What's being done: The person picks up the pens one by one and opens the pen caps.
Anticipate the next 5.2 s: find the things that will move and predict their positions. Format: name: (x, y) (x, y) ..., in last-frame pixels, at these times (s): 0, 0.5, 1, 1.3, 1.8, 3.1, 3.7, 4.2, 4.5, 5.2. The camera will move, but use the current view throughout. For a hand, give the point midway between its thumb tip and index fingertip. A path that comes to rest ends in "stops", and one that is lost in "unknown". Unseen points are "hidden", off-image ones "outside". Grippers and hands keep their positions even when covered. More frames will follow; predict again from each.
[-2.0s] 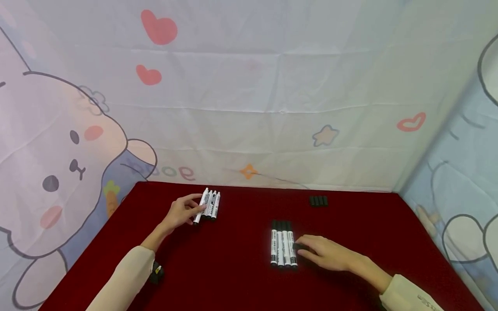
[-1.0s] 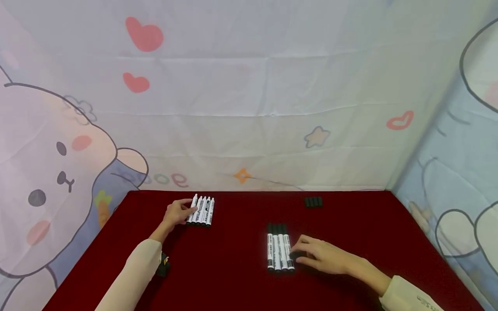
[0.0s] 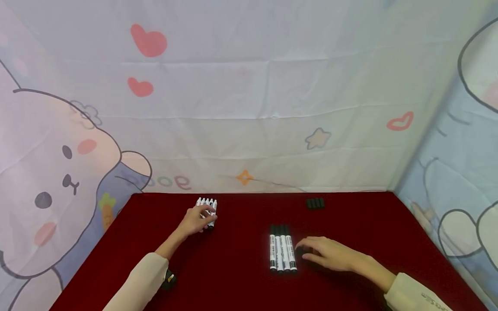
black pen cap: (300, 251) (316, 236) (328, 222) (335, 207) (332, 199) (327, 204) stops
white marker pen: (272, 252) (272, 252) (272, 252) (272, 252) (273, 252) (264, 250) (260, 240) (272, 245) stops
black pen cap: (272, 230) (272, 230) (272, 230) (272, 230) (272, 230) (272, 232) (278, 233) (295, 248) stops
left hand: (217, 211) (239, 223) (258, 236) (266, 239) (273, 241) (262, 244) (255, 230) (264, 233) (263, 232) (268, 239)
right hand: (295, 246) (308, 233) (320, 221) (325, 206) (325, 198) (319, 204) (300, 218) (282, 236) (281, 243) (279, 248)

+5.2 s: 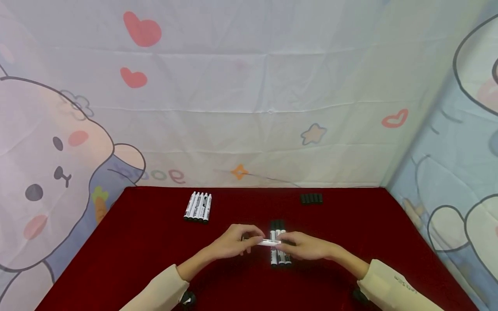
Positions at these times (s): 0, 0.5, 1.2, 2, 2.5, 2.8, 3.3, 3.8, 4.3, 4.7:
white marker pen: (265, 242) (265, 243) (263, 242) (263, 238) (248, 221) (252, 224) (241, 229) (234, 227) (222, 223) (212, 220)
black pen cap: (285, 243) (284, 243) (283, 241) (281, 239) (295, 233) (303, 229) (301, 238) (299, 241) (297, 244) (297, 245)
left hand: (262, 234) (269, 240) (266, 239) (265, 236) (247, 220) (250, 222) (244, 225) (236, 221) (225, 215) (216, 212)

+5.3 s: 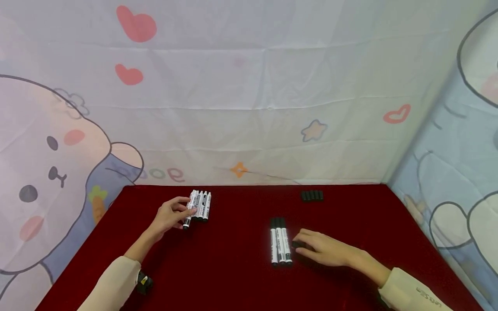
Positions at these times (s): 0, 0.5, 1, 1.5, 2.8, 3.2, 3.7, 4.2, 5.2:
white marker pen: (191, 210) (180, 205) (183, 204) stops
black pen cap: (297, 244) (297, 245) (296, 245) (297, 245) (302, 250) (305, 246) (309, 242) (309, 240) (327, 202)
left hand: (195, 202) (187, 197) (189, 197) (190, 199) (209, 206) (223, 214) (245, 222) (263, 230) (273, 233)
right hand: (289, 243) (289, 244) (289, 244) (289, 244) (294, 245) (297, 243) (301, 239) (302, 237) (317, 200)

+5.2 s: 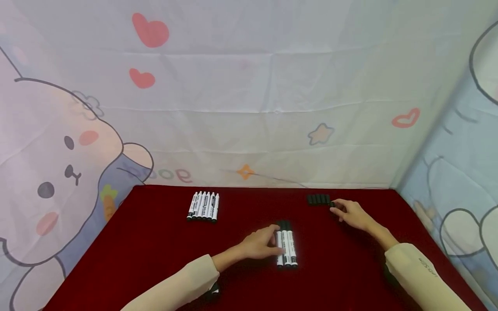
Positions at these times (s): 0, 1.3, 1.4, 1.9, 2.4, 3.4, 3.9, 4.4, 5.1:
white marker pen: (279, 247) (263, 251) (261, 251) (255, 238) (267, 239) (269, 243) (268, 243) (257, 240) (243, 236)
black pen cap: (279, 225) (278, 234) (276, 235) (274, 239) (289, 241) (288, 246) (286, 246) (322, 228) (302, 246)
left hand: (279, 235) (263, 240) (260, 239) (252, 226) (265, 227) (270, 239) (271, 239) unknown
right hand: (324, 203) (328, 193) (328, 194) (315, 207) (290, 227) (281, 245) (280, 246) (310, 230) (293, 242)

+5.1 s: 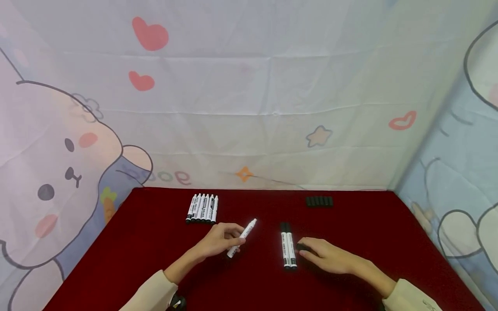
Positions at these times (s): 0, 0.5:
left hand: (244, 232) (239, 224)

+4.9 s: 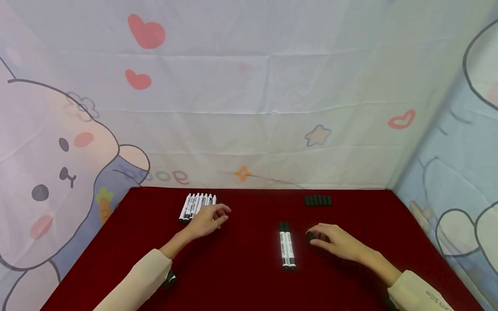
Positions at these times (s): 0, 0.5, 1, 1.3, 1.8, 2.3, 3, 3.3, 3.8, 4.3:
black pen cap: (310, 236) (317, 227) (331, 213) (338, 205) (338, 198) stops
white marker pen with black cap: (283, 246) (283, 246) (283, 246) (283, 246) (283, 246) (284, 246) (270, 245) (265, 244) (274, 243) (274, 243)
left hand: (228, 211) (243, 220) (257, 227) (266, 230) (278, 232) (280, 232) (268, 240) (262, 237) (267, 235) (268, 234)
right hand: (303, 233) (309, 224) (322, 211) (328, 203) (329, 196) (328, 195) (329, 197) (319, 204) (291, 224) (280, 239)

